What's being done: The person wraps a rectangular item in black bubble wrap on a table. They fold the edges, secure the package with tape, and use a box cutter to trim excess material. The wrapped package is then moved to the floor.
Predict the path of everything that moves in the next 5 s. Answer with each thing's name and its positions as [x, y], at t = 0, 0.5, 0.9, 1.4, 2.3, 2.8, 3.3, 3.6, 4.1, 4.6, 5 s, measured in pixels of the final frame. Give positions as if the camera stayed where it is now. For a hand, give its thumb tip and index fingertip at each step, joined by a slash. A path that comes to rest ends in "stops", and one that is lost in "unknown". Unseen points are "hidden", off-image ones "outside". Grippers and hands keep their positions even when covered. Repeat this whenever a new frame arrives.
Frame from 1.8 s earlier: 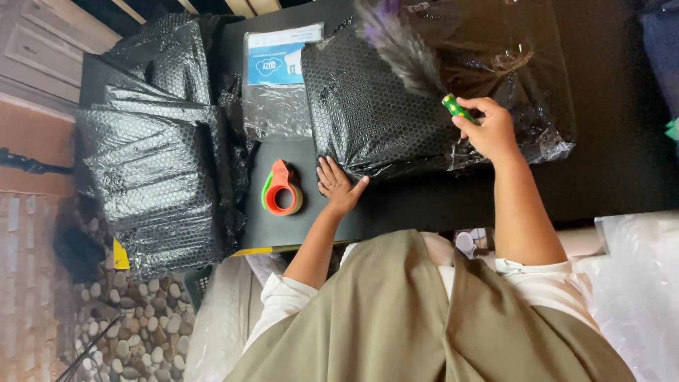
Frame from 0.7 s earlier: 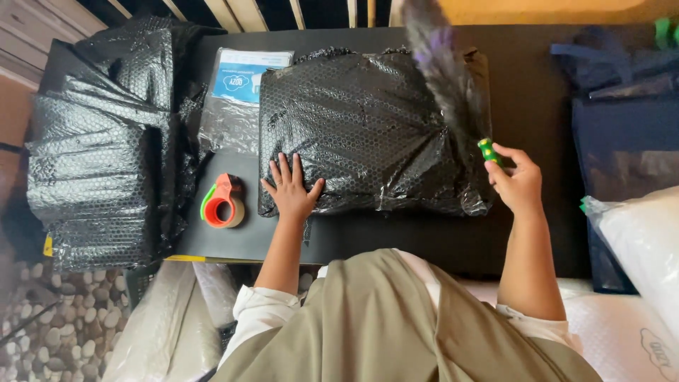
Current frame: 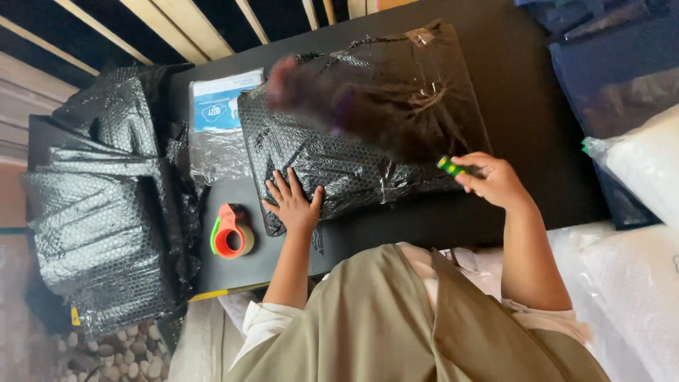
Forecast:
black bubble-wrapped package: [364, 125] [364, 125] [364, 125] [364, 125] [364, 125] [368, 128] [390, 166] [367, 109] [370, 131] [374, 141] [374, 141]
feather duster with green handle: [371, 122] [511, 86] [541, 114] [517, 117] [567, 112] [481, 117] [481, 117] [481, 117] [481, 117] [481, 117] [454, 119]
left hand: [321, 188]/[290, 170] [322, 187]/[290, 168] [322, 186]/[290, 167] [322, 187]/[290, 168] [275, 201]/[255, 190] [252, 211]/[253, 210] [199, 225]/[200, 197] [262, 184]/[251, 184] [276, 208]/[261, 211] [313, 211]/[270, 197] [314, 211]/[275, 194]
right hand: [458, 176]/[456, 159] [503, 180]/[512, 165] [533, 199]/[540, 187] [517, 197]/[516, 182] [545, 179]/[553, 172] [510, 152]/[501, 164] [602, 171]/[597, 116] [483, 155]/[502, 138] [483, 173]/[504, 161] [541, 188]/[547, 182] [526, 160]/[538, 147]

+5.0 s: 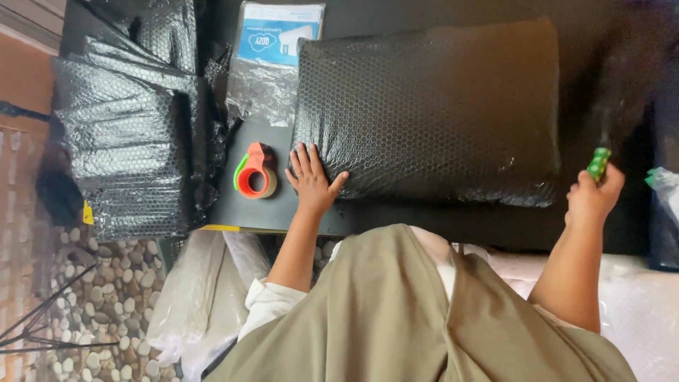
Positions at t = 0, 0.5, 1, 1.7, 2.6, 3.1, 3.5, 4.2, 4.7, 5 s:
feather duster with green handle: [615, 101] [356, 135] [312, 163] [349, 75] [451, 74] [544, 42] [490, 85] [557, 110] [465, 170] [613, 120]
left hand: [346, 173]/[311, 146] [346, 175]/[311, 146] [340, 181]/[329, 163] [347, 177]/[311, 146] stops
right hand: [584, 173]/[602, 163] [466, 154]/[465, 140] [448, 160]/[443, 146] [442, 122]/[444, 111] [529, 150]/[518, 137] [554, 130]/[558, 117] [545, 141]/[543, 131] [606, 192]/[591, 191] [539, 219]/[542, 207] [592, 202]/[596, 202]

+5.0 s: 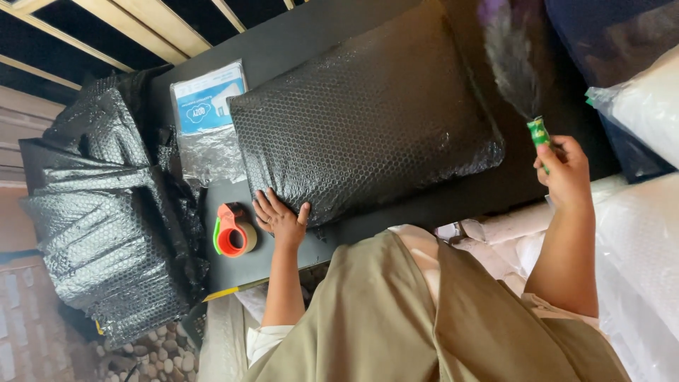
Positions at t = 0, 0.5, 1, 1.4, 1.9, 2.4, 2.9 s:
black bubble-wrapped package: [363, 117] [363, 117] [375, 126] [380, 183] [271, 378] outside outside
feather duster with green handle: [517, 69] [534, 61] [541, 62] hidden hidden hidden hidden
left hand: [308, 204]/[266, 190] [298, 203]/[267, 190] [290, 193]/[273, 207] [336, 269]/[312, 274] outside outside outside
right hand: [540, 145]/[544, 144] [558, 138]/[566, 134] [480, 95]/[491, 86] [492, 149]/[495, 128] [348, 260]/[333, 231] outside [398, 271]/[385, 267]

